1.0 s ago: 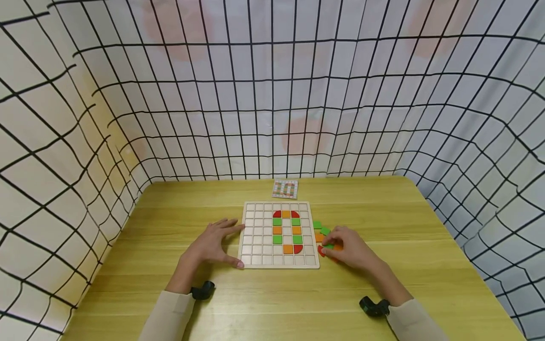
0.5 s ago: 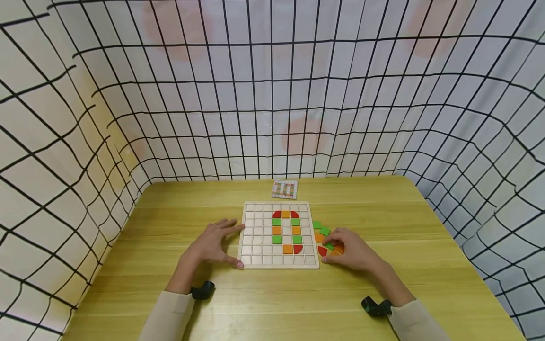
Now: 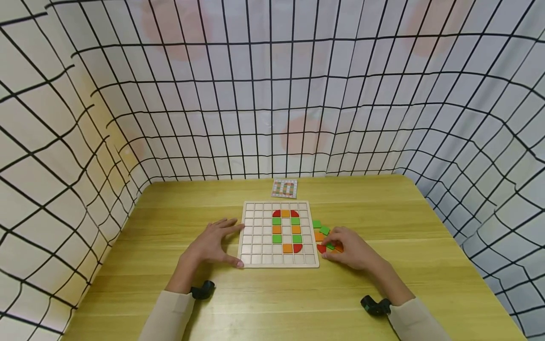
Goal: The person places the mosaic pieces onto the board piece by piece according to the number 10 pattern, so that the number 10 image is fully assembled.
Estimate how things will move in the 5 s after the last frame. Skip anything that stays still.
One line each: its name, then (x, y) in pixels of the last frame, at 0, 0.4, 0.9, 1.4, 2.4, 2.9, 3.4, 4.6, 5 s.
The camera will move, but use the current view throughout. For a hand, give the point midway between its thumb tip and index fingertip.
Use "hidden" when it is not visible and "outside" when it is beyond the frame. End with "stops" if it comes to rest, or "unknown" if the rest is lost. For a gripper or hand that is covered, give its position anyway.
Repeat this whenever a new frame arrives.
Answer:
red quarter-circle tile: (321, 248) (320, 245) (306, 241) (286, 244) (277, 247) stops
right hand: (325, 251) (324, 247) (310, 243) (290, 246) (281, 249) (283, 247) (304, 236) (343, 231) (342, 233)

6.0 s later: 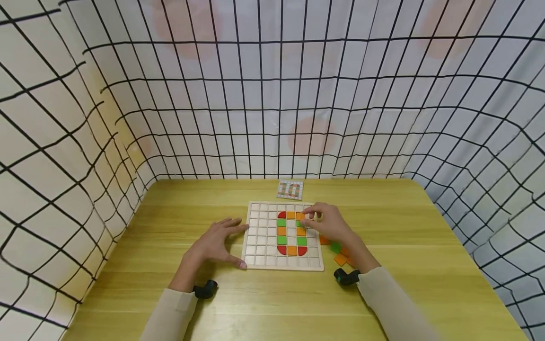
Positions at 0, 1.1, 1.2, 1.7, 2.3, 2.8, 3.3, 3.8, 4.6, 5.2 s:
orange square tile: (301, 216) (254, 214) stops
green square tile: (330, 233) (330, 233) (330, 233) (330, 233) hidden hidden (335, 232) (336, 231) (332, 227) (303, 217)
right hand: (305, 219) (258, 214) (258, 214) (261, 213) (295, 216) (327, 225) (342, 229) (340, 232) (337, 229) (307, 219)

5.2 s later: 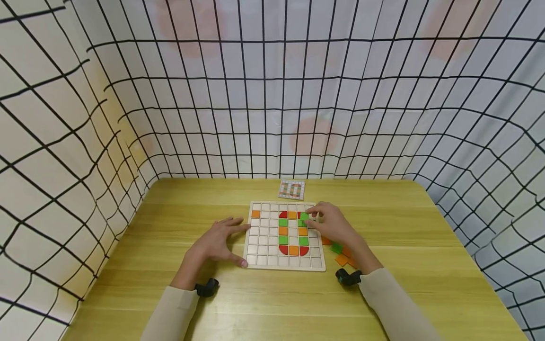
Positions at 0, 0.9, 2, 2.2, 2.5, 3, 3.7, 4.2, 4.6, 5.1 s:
green square tile: (304, 217) (268, 214) stops
orange square tile: (326, 241) (326, 241) (326, 241) (326, 241) (326, 241) (326, 241) (335, 237) (339, 234) (338, 234) (329, 228)
right hand: (308, 219) (272, 214) (273, 213) (281, 212) (299, 212) (324, 224) (342, 230) (344, 233) (343, 235) (333, 228)

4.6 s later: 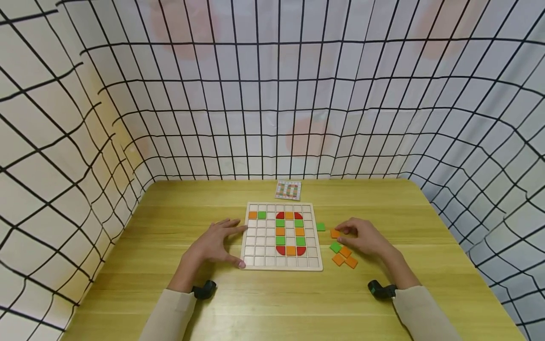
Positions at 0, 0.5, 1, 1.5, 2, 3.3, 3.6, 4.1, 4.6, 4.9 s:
orange square tile: (335, 234) (325, 227) (297, 220) (270, 223) (263, 222) stops
orange square tile: (345, 251) (345, 251) (345, 251) (345, 251) (345, 251) (345, 251) (345, 251) (345, 251) (349, 246) (350, 240)
right hand: (339, 234) (329, 228) (301, 222) (274, 223) (267, 222) (298, 223) (322, 227) (341, 237) (351, 240) (353, 241)

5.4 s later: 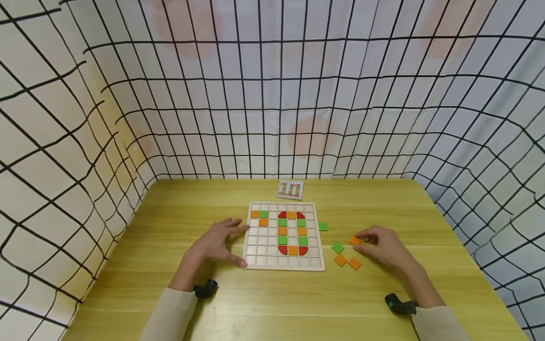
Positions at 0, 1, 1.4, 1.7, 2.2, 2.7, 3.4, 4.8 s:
orange square tile: (355, 241) (340, 229) (320, 225) (302, 223) (279, 225) (265, 228) stops
right hand: (357, 241) (343, 231) (323, 228) (305, 226) (282, 228) (269, 229) (267, 231) (324, 231)

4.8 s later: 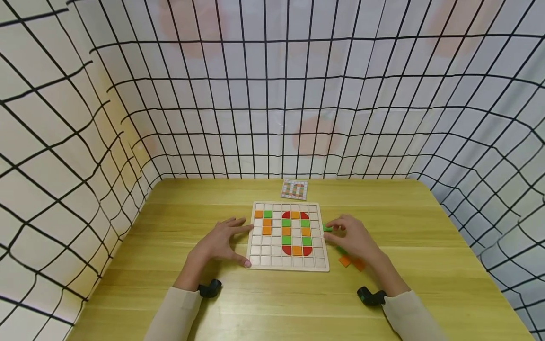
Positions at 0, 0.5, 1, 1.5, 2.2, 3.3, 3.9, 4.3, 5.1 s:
green square tile: hidden (342, 248) (347, 241) (348, 239) (343, 239) (321, 229) (285, 230) (270, 236) (266, 240)
right hand: (328, 232) (344, 241) (348, 240) (351, 240) (347, 238) (325, 231) (289, 233) (274, 237) (270, 240)

